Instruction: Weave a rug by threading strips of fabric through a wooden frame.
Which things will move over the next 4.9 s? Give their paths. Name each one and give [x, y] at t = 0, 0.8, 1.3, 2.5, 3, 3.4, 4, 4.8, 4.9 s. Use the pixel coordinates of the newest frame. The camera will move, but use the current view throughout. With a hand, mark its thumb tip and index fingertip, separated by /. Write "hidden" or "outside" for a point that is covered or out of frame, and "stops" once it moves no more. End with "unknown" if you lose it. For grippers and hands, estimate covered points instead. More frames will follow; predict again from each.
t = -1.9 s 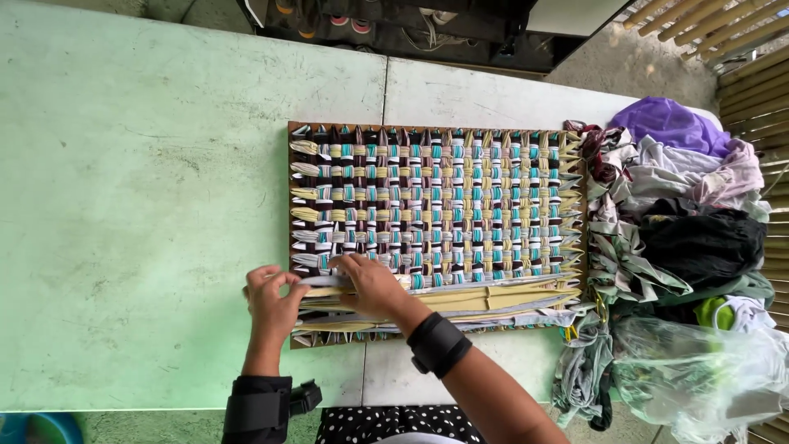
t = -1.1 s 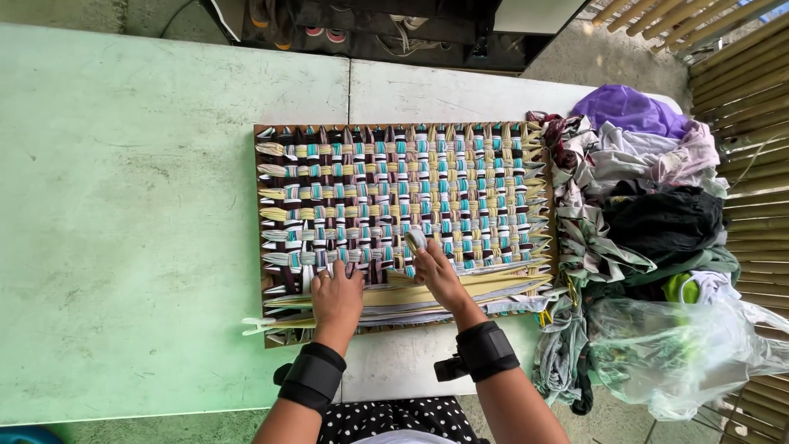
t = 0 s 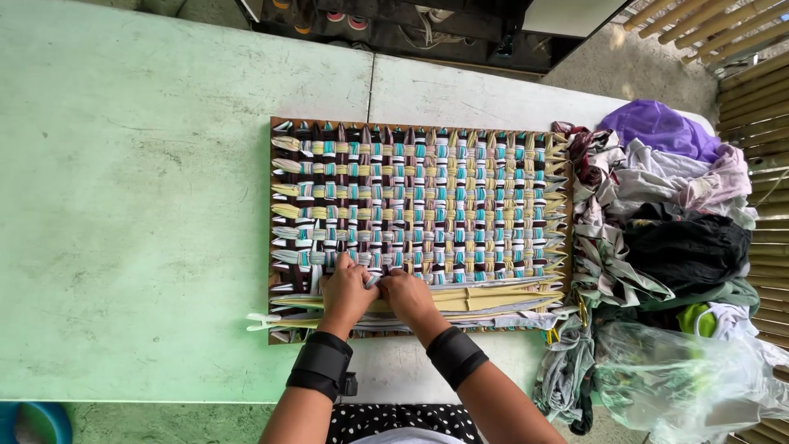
gray and yellow fabric strip bundle: [372, 279] [371, 276] [359, 273] [346, 262] [373, 272] [373, 272] [324, 273] stops
left hand: [372, 292]/[364, 286] [370, 282]/[365, 284] [347, 265]/[345, 269] [315, 246]/[322, 242] [369, 270]/[360, 270] [374, 274]/[356, 262] [279, 258]/[265, 248] [289, 280]/[280, 278] [289, 282]/[281, 280]
right hand: [384, 289]/[385, 290] [382, 274]/[385, 274] [388, 276]/[389, 269] [381, 286]/[385, 281] [372, 284]/[380, 283] [382, 284]/[391, 287] [393, 286]/[401, 275] [379, 287]/[380, 282] [374, 286]/[377, 282]

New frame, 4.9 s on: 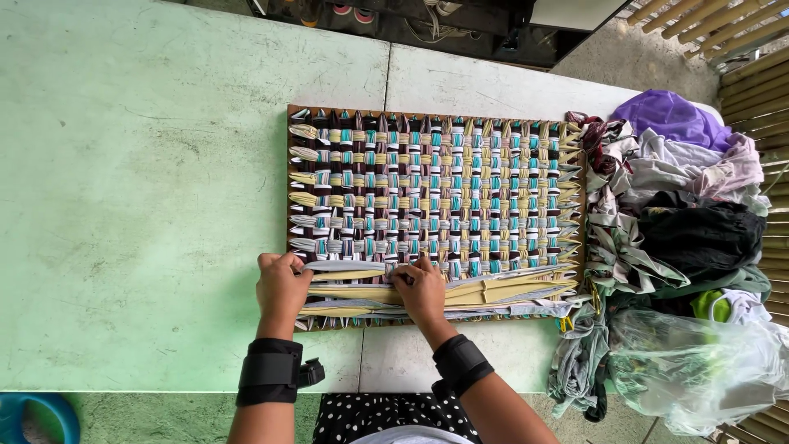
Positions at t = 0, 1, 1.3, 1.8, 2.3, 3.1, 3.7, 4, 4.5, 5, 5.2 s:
gray and yellow fabric strip bundle: [344, 269] [341, 267] [329, 270] [309, 270] [303, 268] [399, 246] [372, 263] [367, 270] [366, 276] [362, 274] [359, 270]
left hand: [307, 273]/[299, 271] [302, 267]/[298, 269] [291, 269]/[288, 267] [288, 272]/[287, 267] [281, 266]/[283, 272] [361, 278]/[357, 277] [369, 275]/[352, 271] [361, 280]/[355, 274] [366, 289]/[362, 284] [364, 280]/[355, 277] [360, 272]/[352, 273]
right hand: [392, 278]/[395, 274] [382, 277]/[388, 276] [359, 271]/[358, 258] [334, 267]/[334, 261] [323, 274]/[328, 272] [403, 252]/[396, 256] [380, 270]/[381, 259] [377, 276]/[374, 274] [376, 267]/[380, 272] [372, 269]/[375, 270] [374, 273]/[375, 266]

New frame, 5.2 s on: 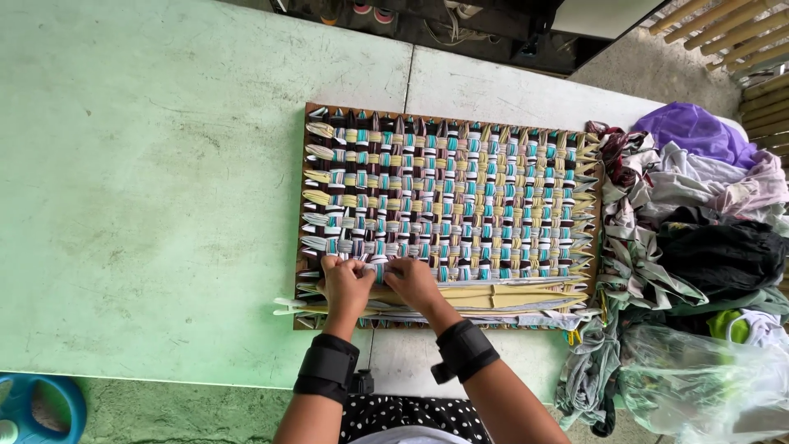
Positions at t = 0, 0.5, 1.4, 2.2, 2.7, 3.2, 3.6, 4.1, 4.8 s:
gray and yellow fabric strip bundle: [371, 269] [350, 270] [371, 265] [338, 268] [344, 268] [350, 273] [349, 273] [354, 269] [332, 270]
left hand: [372, 271]/[364, 272] [322, 263]/[322, 264] [376, 270]/[357, 264] [308, 269]/[301, 264] [315, 267]/[306, 273] [316, 272]/[310, 277] [318, 273]/[311, 277] [330, 264]/[323, 265] [312, 272]/[306, 273]
right hand: [387, 273]/[388, 267] [385, 274]/[393, 267] [380, 281]/[390, 281] [409, 273]/[414, 264] [398, 270]/[401, 266] [390, 266]/[403, 266] [393, 264]/[400, 266] [394, 267]/[400, 266] [353, 271]/[353, 261]

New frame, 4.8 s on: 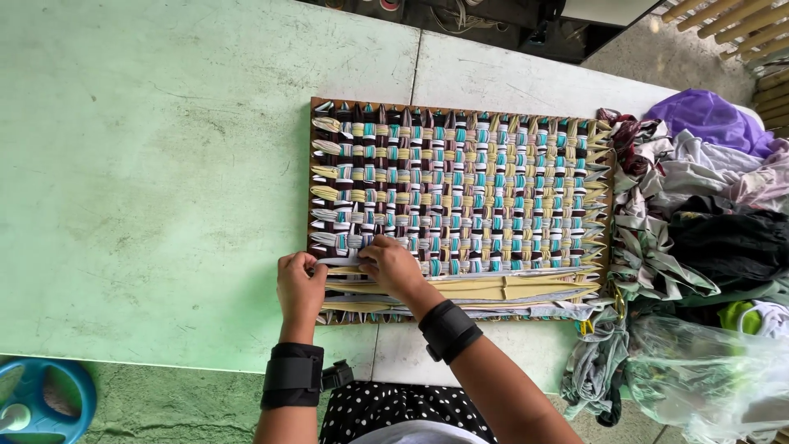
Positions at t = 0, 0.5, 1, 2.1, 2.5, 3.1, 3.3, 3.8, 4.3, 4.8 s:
gray and yellow fabric strip bundle: [341, 264] [322, 264] [320, 262] [395, 247] [369, 260] [368, 269] [366, 277] [367, 267] [345, 264] [341, 264]
left hand: [320, 265]/[315, 266] [301, 257]/[300, 266] [305, 258]/[304, 267] [365, 273]/[356, 274] [361, 273]/[354, 276] [367, 275]/[359, 270] [368, 286]/[364, 278] [368, 279]/[358, 275] [324, 260]/[324, 262] [322, 260]/[323, 263]
right hand: [362, 266]/[362, 255] [338, 263]/[342, 254] [333, 273]/[334, 266] [401, 254]/[393, 250] [378, 267]/[377, 257] [378, 271]/[382, 272] [378, 265]/[381, 269] [373, 265]/[378, 262] [386, 264]/[388, 258] [376, 273]/[382, 269]

